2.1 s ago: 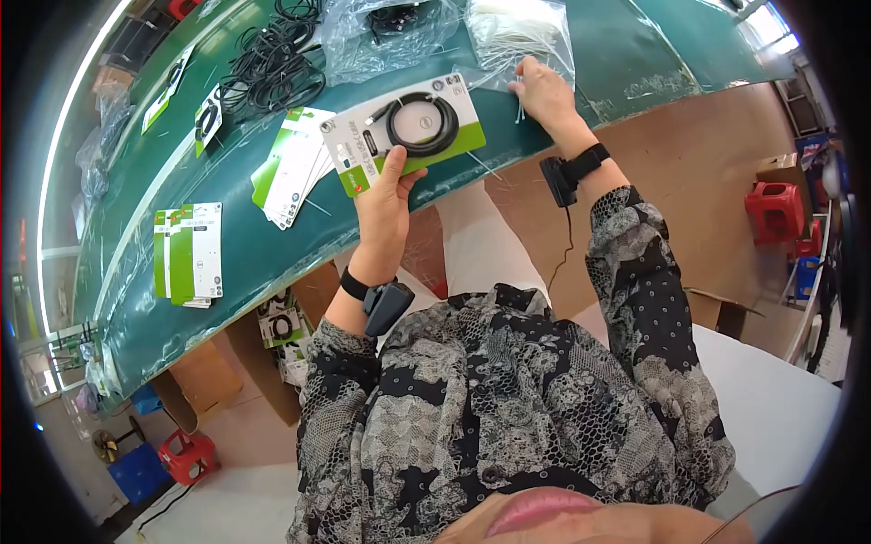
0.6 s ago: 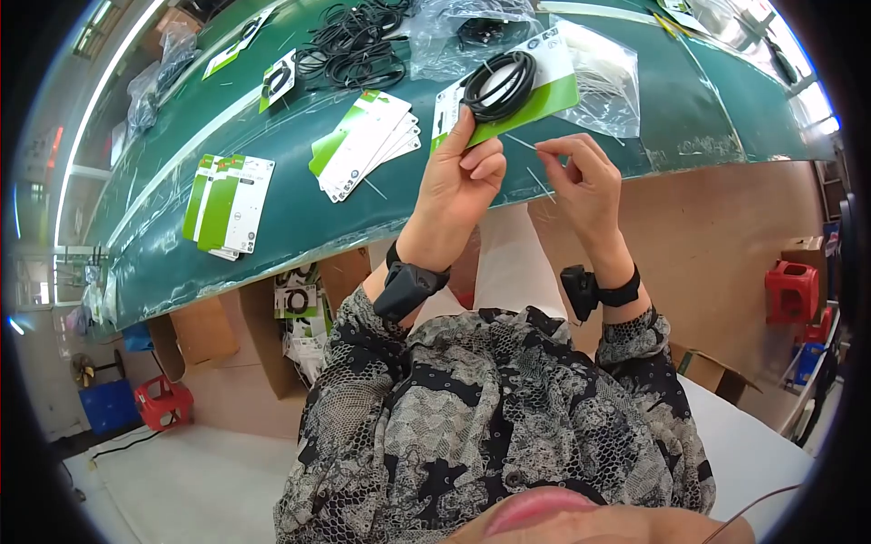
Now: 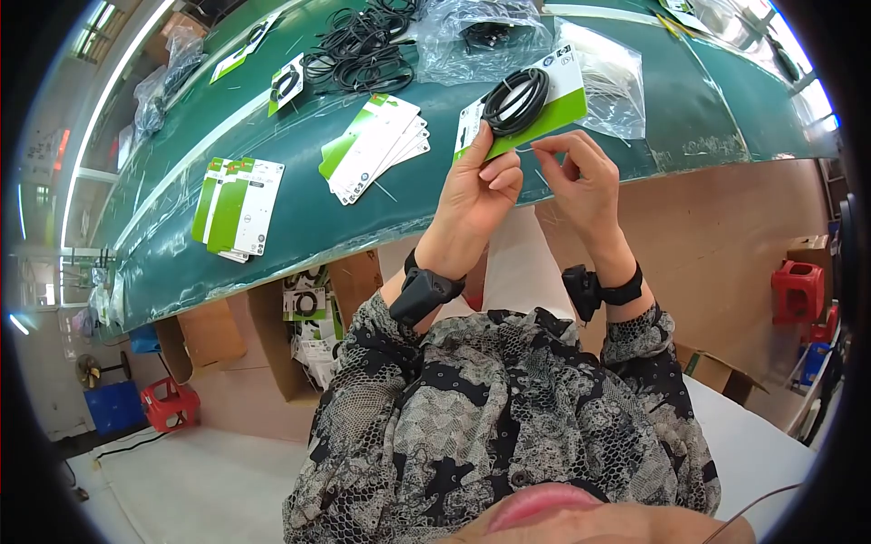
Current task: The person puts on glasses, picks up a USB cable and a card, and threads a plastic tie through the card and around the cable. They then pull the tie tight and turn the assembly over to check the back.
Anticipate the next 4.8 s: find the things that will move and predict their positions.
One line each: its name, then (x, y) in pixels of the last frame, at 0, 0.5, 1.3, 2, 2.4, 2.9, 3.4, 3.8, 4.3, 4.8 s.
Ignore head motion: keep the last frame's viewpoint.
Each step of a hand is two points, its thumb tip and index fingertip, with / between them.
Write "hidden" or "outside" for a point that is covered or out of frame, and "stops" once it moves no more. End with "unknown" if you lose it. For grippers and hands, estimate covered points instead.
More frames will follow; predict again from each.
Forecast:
green and white packaging card: (523, 103) (522, 105) (495, 120) (495, 132) (490, 128) (527, 201) (530, 219) (555, 263) (573, 276) (575, 278)
coiled black USB cable: (514, 101) (514, 104) (514, 115) (528, 128) (512, 127) hidden hidden hidden hidden hidden
white plastic zip tie: (525, 150) (528, 146) (508, 179) (516, 153) (510, 155) hidden hidden hidden hidden hidden
left hand: (476, 122)/(495, 127) (478, 127)/(494, 130) (485, 145)/(479, 123) (499, 165)/(478, 137) (487, 157)/(467, 131) (511, 204)/(515, 174) (514, 223)/(517, 188) (528, 257)/(541, 236) (541, 267)/(559, 260) (552, 263)/(566, 258)
right hand: (544, 153)/(543, 145) (543, 151)/(544, 145) (571, 168)/(570, 153) (530, 179)/(529, 174) (522, 179)/(526, 176) (523, 217)/(520, 206) (537, 224)/(535, 195) (501, 266)/(477, 238) (506, 286)/(485, 262) (509, 282)/(482, 264)

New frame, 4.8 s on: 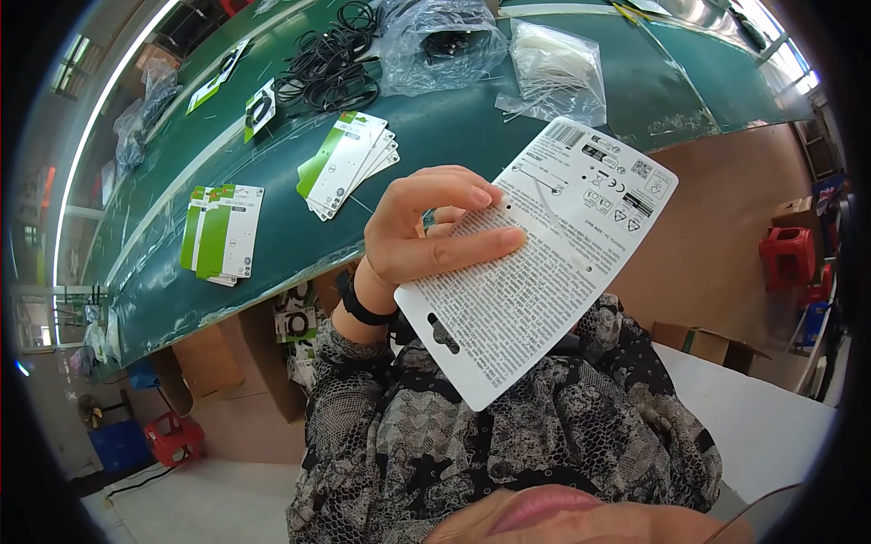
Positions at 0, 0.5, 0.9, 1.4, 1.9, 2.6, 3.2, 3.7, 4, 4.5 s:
green and white packaging card: (535, 256) (529, 258) (432, 131) (428, 132) (441, 143) (499, 214) (483, 193) (440, 159) (460, 169) (458, 158)
coiled black USB cable: hidden hidden (467, 127) (461, 128) (470, 135) hidden hidden (467, 159) (481, 172) (477, 161)
white plastic zip tie: hidden hidden (483, 191) (467, 150) (462, 158) hidden hidden (464, 210) (469, 219) (475, 198)
left hand: (513, 247)/(521, 237) (507, 246)/(518, 229) (442, 167)/(417, 136) (437, 165)/(407, 139) (443, 172)/(423, 153) (471, 212)/(471, 194) (463, 208)/(461, 179) (425, 194)/(407, 162) (438, 201)/(427, 168) (436, 190)/(432, 162)
right hand: (487, 277)/(459, 263) (475, 279)/(461, 258) (520, 205)/(512, 191) (480, 160)/(482, 153) (477, 164)/(479, 157) (489, 202)/(492, 177) (484, 184)/(484, 170) (499, 176)/(513, 129) (473, 194)/(482, 141) (476, 180)/(490, 141)

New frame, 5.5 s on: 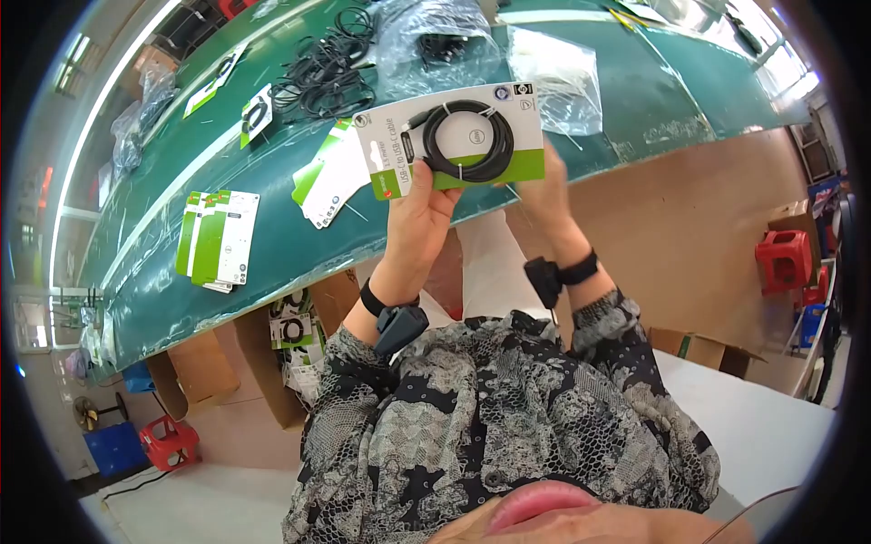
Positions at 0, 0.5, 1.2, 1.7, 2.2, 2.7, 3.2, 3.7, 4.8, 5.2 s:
green and white packaging card: (452, 137) (461, 142) (457, 154) (461, 156) (460, 173) (458, 196) (445, 181) (428, 171) (438, 162) (433, 157)
coiled black USB cable: (467, 140) (476, 143) (475, 154) (480, 160) (483, 184) (475, 212) (450, 192) (441, 185) (443, 178) (436, 175)
white plastic zip tie: (460, 171) (470, 173) hidden hidden hidden (452, 223) (426, 204) hidden (414, 175) (409, 176)
left hand: (415, 159)/(429, 135) (410, 151)/(438, 131) (416, 156)/(446, 141) (425, 165)/(445, 150) (435, 182)/(448, 165) (417, 170)/(447, 172) (415, 178)/(432, 159) (428, 187)/(417, 161) (439, 196)/(430, 177) (435, 187)/(436, 174)
right hand: (504, 159)/(504, 135) (501, 190)/(482, 166) (494, 193)/(470, 171) (490, 201)/(471, 177) (466, 154)/(469, 144) (463, 165)/(469, 162) (451, 146)/(452, 146) (454, 224)/(439, 207) (449, 133)/(448, 126) (441, 156)/(455, 104)

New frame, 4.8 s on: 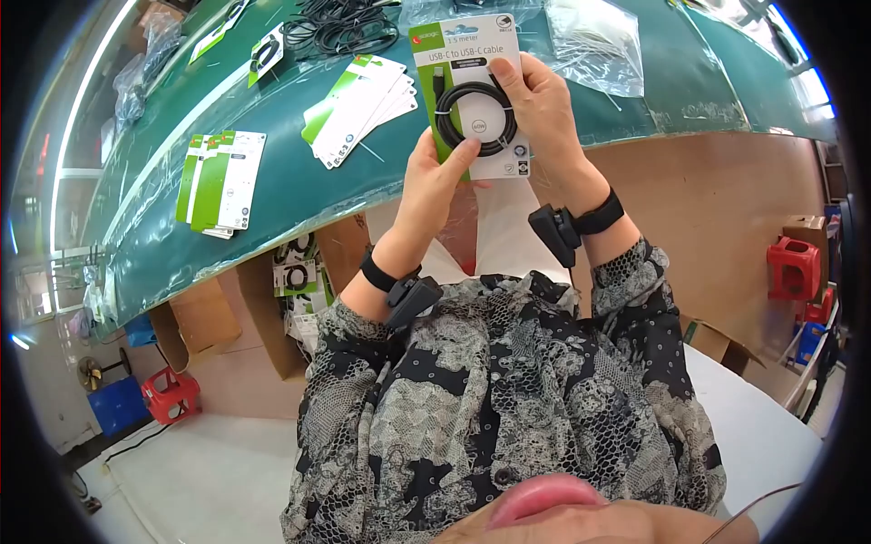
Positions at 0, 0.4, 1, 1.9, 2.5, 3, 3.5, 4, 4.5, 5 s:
green and white packaging card: (471, 101) (466, 94) (444, 89) (460, 90) (472, 88) (478, 88) (484, 89) (494, 86) (467, 76) (469, 79)
coiled black USB cable: (475, 118) (468, 114) (451, 103) (456, 90) hidden hidden hidden (488, 92) (488, 96) (497, 107)
white plastic zip tie: (442, 113) (437, 113) (422, 111) (428, 103) (514, 111) (508, 113) (502, 114) (464, 104) (450, 115) (460, 124)
white plastic zip tie: hidden hidden hidden (599, 78) (512, 136) (505, 131) (496, 132) (566, 150) (557, 154) (515, 155)
left hand: (470, 137)/(459, 117) (465, 127)/(466, 114) (446, 126)/(448, 107) (453, 117)/(456, 99) (452, 116)/(475, 111) unknown
right hand: (487, 69)/(484, 63) (476, 93)/(496, 40) (525, 109)/(539, 61) (601, 77)/(607, 77) (539, 145)/(545, 140) (532, 140)/(542, 138) (524, 135)/(529, 130) (538, 147)/(536, 119) (570, 129)/(579, 97) (532, 169)/(524, 149)

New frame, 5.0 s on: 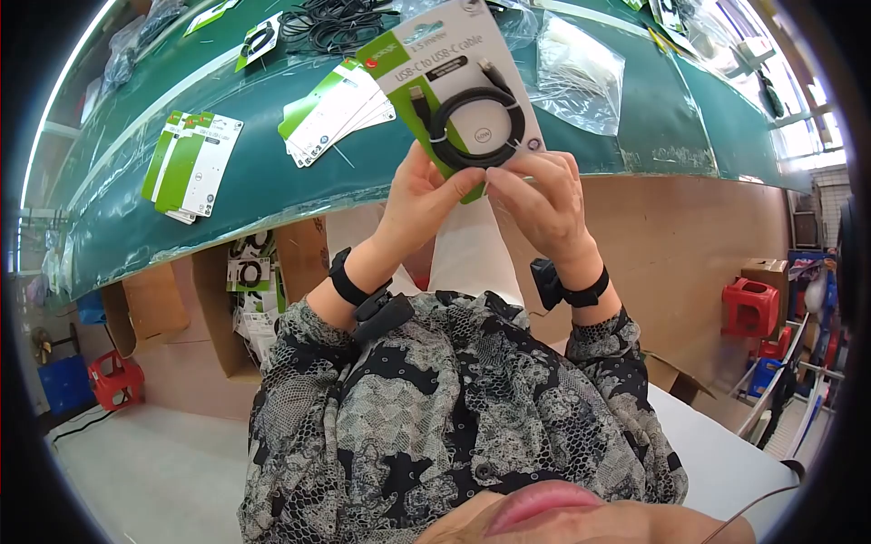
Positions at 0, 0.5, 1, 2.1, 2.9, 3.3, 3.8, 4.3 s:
green and white packaging card: (455, 98) (472, 117) (488, 146) (546, 248) (553, 280) (552, 286) (558, 282) (553, 301)
coiled black USB cable: (476, 129) (489, 140) (501, 169) hidden hidden hidden hidden hidden
white plastic zip tie: (438, 140) (457, 146) (475, 170) (491, 191) (485, 213) (480, 209) (481, 199) (488, 236)
white plastic zip tie: (487, 177) (500, 176) (501, 197) hidden hidden hidden hidden hidden
left hand: (474, 174)/(459, 128) (473, 182)/(481, 143) (483, 197)/(496, 171) (500, 216)/(522, 193) (509, 232)/(538, 217) (503, 233)/(529, 217) (505, 232)/(534, 219) (504, 244)/(537, 236)
right hand: (501, 192)/(497, 172) (512, 178)/(507, 168) (510, 192)/(511, 190) (590, 237)/(546, 201) (531, 200)/(489, 178) (518, 247)/(499, 207) (540, 277)/(556, 243) (543, 294)/(549, 263)

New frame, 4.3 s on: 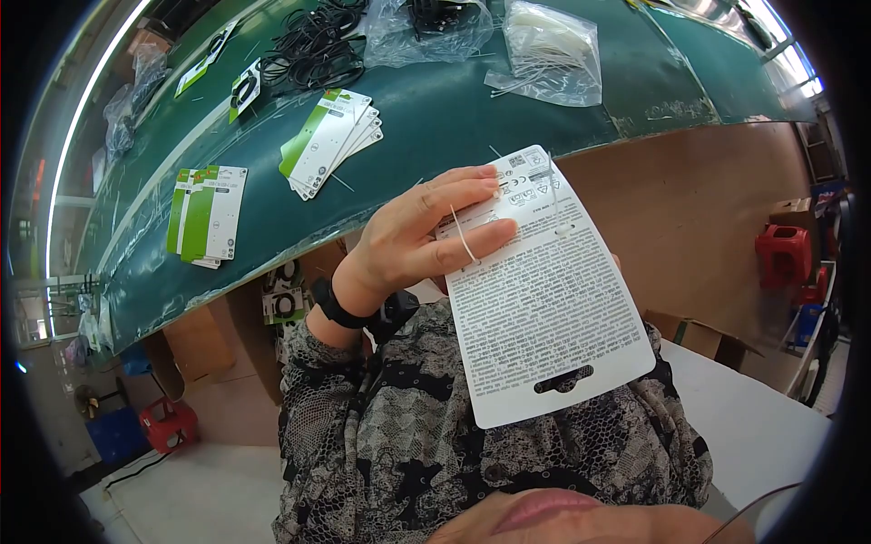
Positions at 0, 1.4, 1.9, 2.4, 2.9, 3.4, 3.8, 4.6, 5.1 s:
green and white packaging card: (539, 286) (463, 111) (491, 112) (506, 151) (544, 239) (457, 146) (451, 139) (433, 135) (408, 104)
coiled black USB cable: hidden (482, 138) (488, 144) (484, 155) (479, 167) (474, 180) (467, 163) (447, 160) (417, 124)
white plastic zip tie: (463, 234) (449, 155) (460, 165) (430, 136) (479, 221) (431, 186) (428, 171) (413, 170) (400, 156)
white plastic zip tie: hidden (491, 181) (482, 172) (483, 188) (483, 206) (484, 224) (488, 200) (467, 189) (434, 150)
left hand: (484, 239)/(506, 225) (467, 168)/(464, 147) (471, 177)/(467, 156) (468, 189)/(467, 154) (481, 221)/(496, 198) (457, 207)/(459, 167) (451, 191)/(454, 157) (435, 185)/(437, 156) (397, 136)/(414, 124)
right hand: (537, 280)/(535, 248) (498, 170)/(500, 162) (496, 171)/(495, 162) (493, 189)/(492, 164) (566, 226)/(536, 205) (500, 193)/(495, 162) (490, 172)/(494, 140) (451, 182)/(451, 149) (419, 82)/(432, 50)

